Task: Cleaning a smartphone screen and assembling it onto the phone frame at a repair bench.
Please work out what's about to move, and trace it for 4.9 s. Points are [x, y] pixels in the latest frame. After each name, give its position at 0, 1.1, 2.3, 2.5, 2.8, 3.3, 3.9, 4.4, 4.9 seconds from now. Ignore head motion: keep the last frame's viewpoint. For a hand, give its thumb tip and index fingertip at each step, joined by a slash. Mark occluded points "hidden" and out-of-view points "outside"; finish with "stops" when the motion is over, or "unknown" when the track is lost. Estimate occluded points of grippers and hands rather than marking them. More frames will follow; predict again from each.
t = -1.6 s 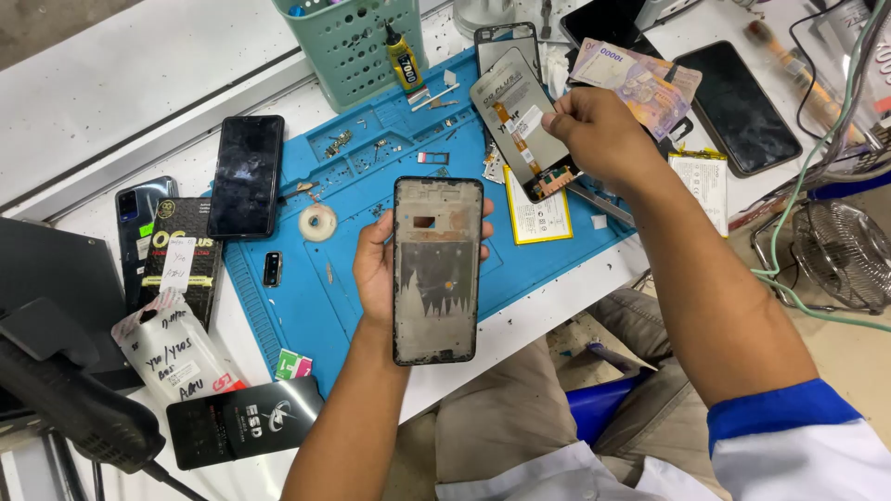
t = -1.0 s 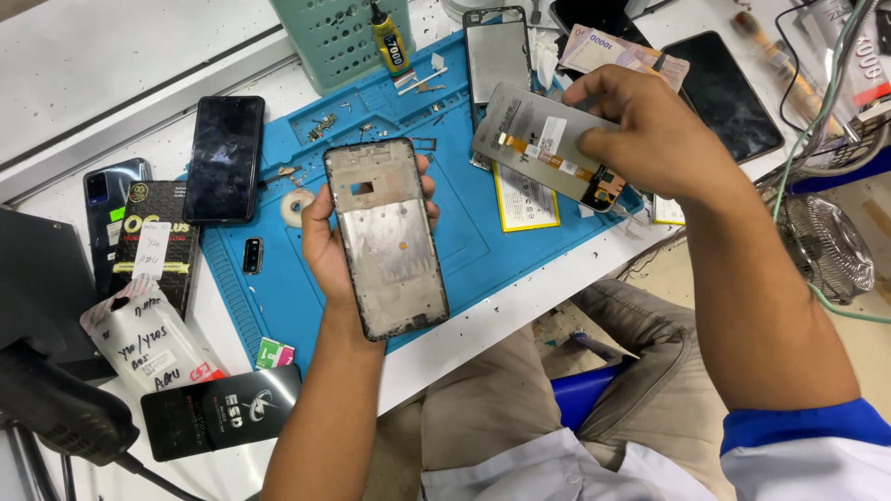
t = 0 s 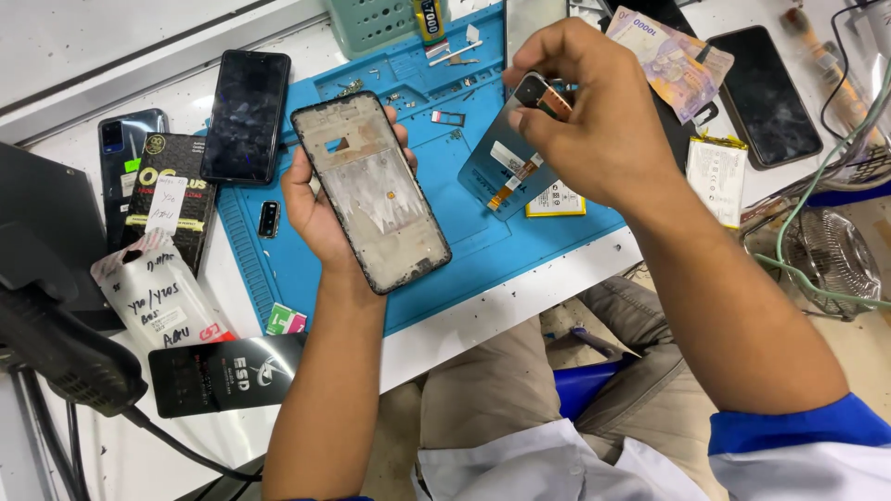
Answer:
phone frame with metal midplate: [370, 192] [370, 192] [440, 212] [453, 223] [461, 228] [461, 229] [452, 213] [482, 213] [489, 224]
replacement smartphone screen: [515, 147] [515, 143] [553, 158] [517, 136] [495, 133] [479, 127] [486, 168] [508, 195] [530, 197]
left hand: [303, 153]/[368, 104] [301, 148]/[370, 100] [401, 172]/[423, 137] [414, 178]/[438, 145] [423, 183]/[447, 153] [423, 186]/[443, 146] [422, 182]/[415, 141] [470, 199]/[429, 148] [486, 222]/[448, 154]
right hand: [515, 116]/[522, 70] [530, 138]/[508, 87] [522, 117]/[552, 110] [478, 104]/[503, 97] [448, 95]/[481, 87] [430, 92]/[463, 82] [454, 139]/[460, 111] [482, 198]/[471, 135] [525, 228]/[509, 106]

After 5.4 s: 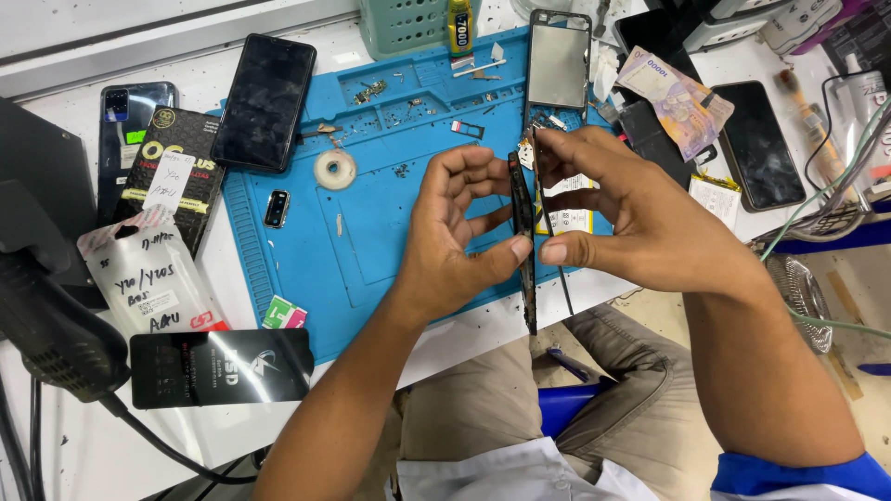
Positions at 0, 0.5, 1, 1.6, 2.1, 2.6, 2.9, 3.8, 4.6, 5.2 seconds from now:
replacement smartphone screen: [548, 220] [541, 227] [549, 225] [540, 229] [540, 234] [540, 236] [540, 236] [538, 234] [537, 238] [526, 235]
left hand: [524, 242]/[492, 162] [516, 245]/[489, 157] [517, 250]/[490, 148] [516, 252]/[490, 146] [520, 259]/[494, 149] [521, 261]/[496, 149] [522, 261]/[496, 148] [527, 263]/[496, 148] [526, 261]/[530, 161] [543, 255]/[531, 161]
right hand: [545, 254]/[531, 132] [535, 267]/[529, 142] [542, 270]/[535, 139] [526, 271]/[527, 149] [526, 284]/[531, 160] [526, 288]/[530, 160] [523, 289]/[528, 160] [523, 291]/[526, 159] [521, 291]/[525, 165] [524, 269]/[526, 165]

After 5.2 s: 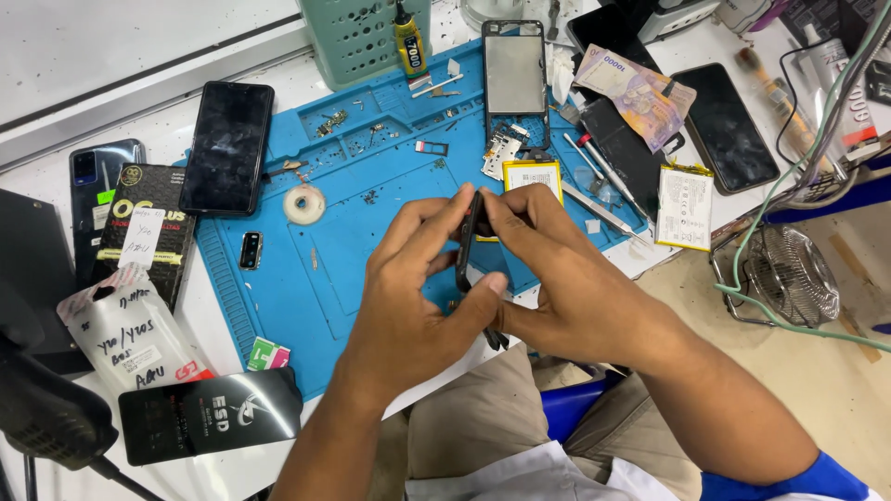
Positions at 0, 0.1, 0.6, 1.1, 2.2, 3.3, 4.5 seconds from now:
phone frame with metal midplate: [471, 259] [463, 260] [455, 272] [472, 284] [513, 212] [525, 243] [482, 227]
replacement smartphone screen: [482, 259] [475, 259] [473, 272] [483, 284] [513, 211] [525, 243] [481, 226]
left hand: [496, 279]/[475, 187] [490, 271]/[465, 185] [464, 264]/[459, 204] [464, 272]/[455, 217] [428, 247]/[414, 230] [512, 229]/[495, 172] [502, 237]/[486, 218]
right hand: [487, 290]/[473, 190] [490, 296]/[475, 194] [469, 311]/[474, 204] [465, 326]/[483, 205] [514, 308]/[520, 273] [544, 301]/[550, 274] [525, 279]/[521, 260]

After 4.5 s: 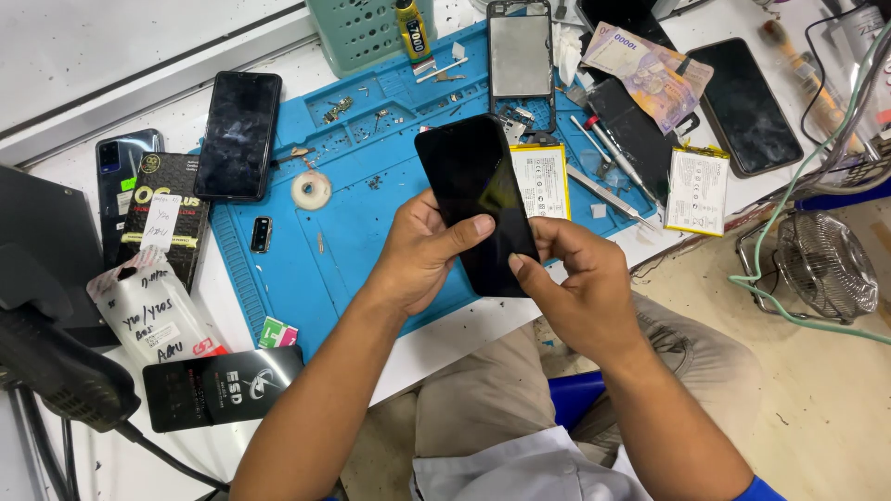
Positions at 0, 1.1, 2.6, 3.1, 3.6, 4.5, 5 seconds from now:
phone frame with metal midplate: [477, 207] [471, 224] [438, 211] [451, 216] stops
replacement smartphone screen: [476, 206] [471, 222] [438, 211] [451, 216] stops
crumpled white tissue: [568, 53] [568, 53] outside hidden hidden outside outside
left hand: [496, 217]/[480, 199] [483, 229]/[482, 202] [467, 214]/[442, 225] [475, 218]/[463, 219] [477, 216]/[430, 237] [459, 208]/[456, 209] [455, 216]/[451, 209]
right hand: [521, 260]/[517, 240] [512, 267]/[511, 246] outside unknown

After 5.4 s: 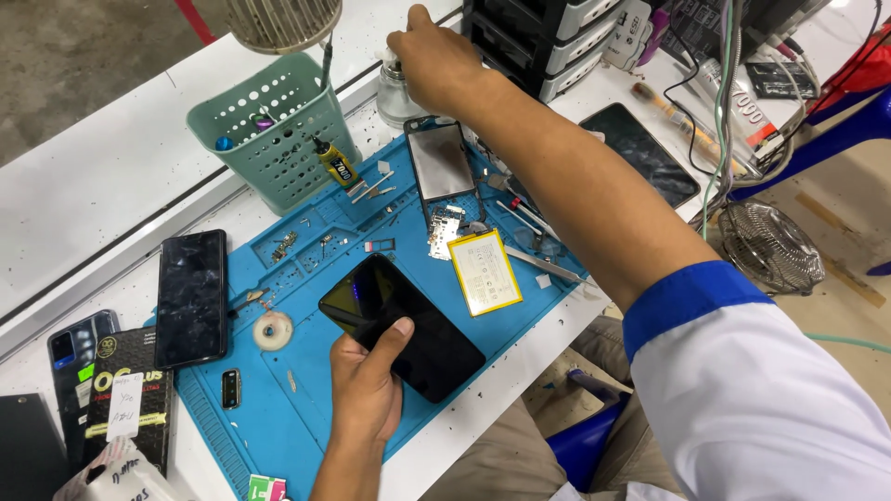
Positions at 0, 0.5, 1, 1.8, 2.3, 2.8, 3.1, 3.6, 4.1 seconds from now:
phone frame with metal midplate: [402, 327] [397, 326] [402, 327] [403, 332] [406, 333] [427, 347] stops
replacement smartphone screen: [402, 327] [397, 326] [402, 327] [403, 332] [406, 333] [427, 347] stops
crumpled white tissue: [391, 53] [395, 25] [430, 111] [411, 101] [401, 96] [409, 285] [447, 243] [415, 295] [462, 265]
left hand: [406, 323]/[402, 305] [402, 319]/[397, 310] [407, 321]/[404, 304] [411, 324]/[409, 308] [413, 324]/[416, 313] [438, 336]/[439, 342] [439, 338]/[444, 340] [442, 343]/[447, 345] [438, 343]/[442, 335]
right hand: [425, 72]/[402, 51] [410, 35]/[401, 47] [432, 136]/[424, 98] unknown

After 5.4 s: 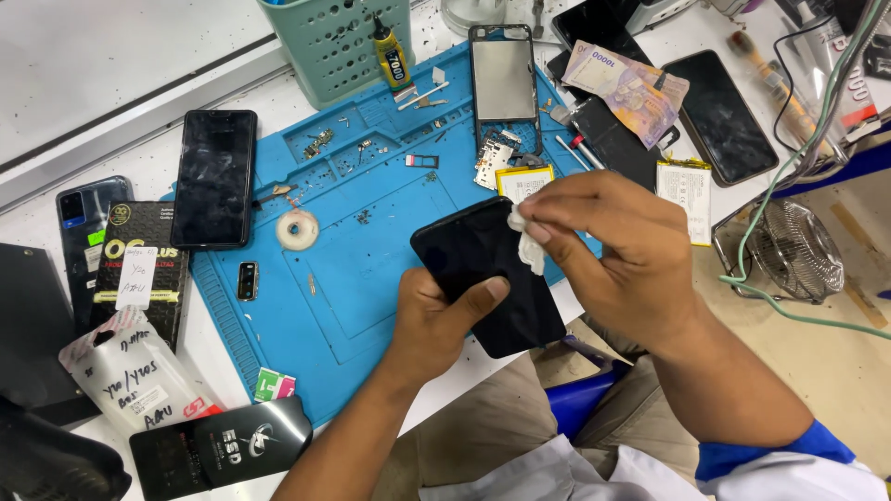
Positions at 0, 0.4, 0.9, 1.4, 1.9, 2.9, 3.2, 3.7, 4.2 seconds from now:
phone frame with metal midplate: [489, 277] [478, 270] [482, 268] [476, 263] [468, 259] [468, 249] [465, 254] [493, 278] [484, 266]
replacement smartphone screen: [489, 277] [478, 270] [482, 268] [476, 263] [468, 259] [468, 249] [465, 254] [493, 278] [484, 266]
crumpled white tissue: [528, 241] [515, 264] [508, 248] [529, 292] [533, 306] [572, 332] [558, 332] [545, 297] [519, 255]
left hand: [503, 279]/[480, 301] [491, 271]/[484, 283] [487, 264]/[485, 260] [483, 259]/[473, 260] [471, 255]/[476, 228] [472, 250]/[467, 255] [478, 248]/[478, 241] [510, 275]/[504, 289] [490, 265]/[493, 254]
right hand: [533, 222]/[526, 209] [520, 242]/[525, 239] [506, 224]/[507, 221] [530, 265]/[530, 261] [530, 277]/[528, 276] [579, 314]/[573, 302] [560, 308]/[554, 303] [541, 262]/[541, 260] [512, 221]/[516, 230]

